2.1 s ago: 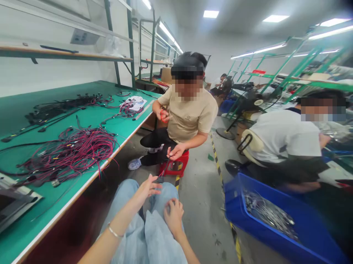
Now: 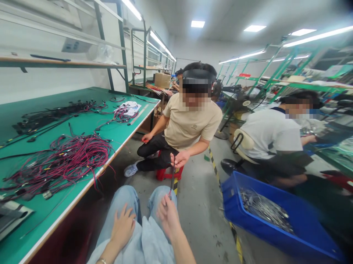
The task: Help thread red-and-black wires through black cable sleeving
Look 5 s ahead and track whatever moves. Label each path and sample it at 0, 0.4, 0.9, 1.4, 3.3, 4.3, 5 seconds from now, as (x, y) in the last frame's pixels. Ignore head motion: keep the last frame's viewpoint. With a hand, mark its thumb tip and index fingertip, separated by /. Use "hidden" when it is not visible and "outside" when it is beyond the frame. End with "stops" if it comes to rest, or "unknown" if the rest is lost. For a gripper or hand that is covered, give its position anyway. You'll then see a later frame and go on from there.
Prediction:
black-sleeved wire harness: (172, 183) (173, 183) (175, 184) (175, 180) (172, 176) (173, 180) (173, 180)
right hand: (165, 193)/(163, 204) (164, 201)/(163, 211) (164, 202)/(163, 210) (163, 198)/(162, 206) (166, 197)/(162, 206) (167, 200)/(163, 205) (166, 200)/(162, 206)

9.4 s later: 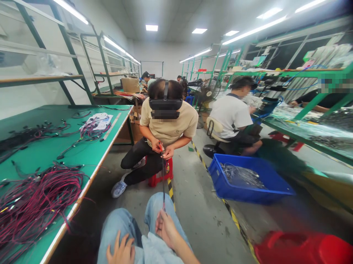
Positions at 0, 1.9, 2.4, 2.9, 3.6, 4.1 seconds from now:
black-sleeved wire harness: (164, 184) hidden (161, 186) (160, 180) stops
left hand: (128, 248)/(135, 241) (132, 241)/(136, 237) (131, 244)/(136, 237) (161, 200)/(163, 209) (158, 200)/(161, 211) (158, 199)/(160, 210)

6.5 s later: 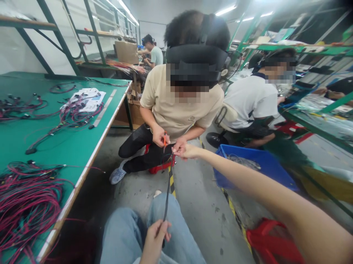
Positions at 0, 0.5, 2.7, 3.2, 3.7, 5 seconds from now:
black-sleeved wire harness: (168, 188) (171, 188) (181, 203) (180, 200) (178, 197) (174, 196)
left hand: (168, 219)/(171, 226) (172, 221)/(176, 229) (190, 246)/(185, 237) unknown
right hand: (177, 155)/(181, 158) (175, 219)/(171, 205) (174, 222)/(171, 206) (174, 220)/(171, 205) (173, 221)/(172, 209) (178, 163)/(178, 160)

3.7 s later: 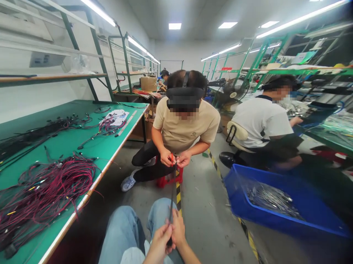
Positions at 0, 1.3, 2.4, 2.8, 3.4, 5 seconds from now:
left hand: (172, 224)/(174, 229) (165, 218)/(168, 224) stops
right hand: (168, 217)/(169, 209) (177, 168)/(178, 166) (174, 168)/(172, 170) (173, 169)/(172, 170) (174, 167)/(171, 169) (174, 169)/(171, 173)

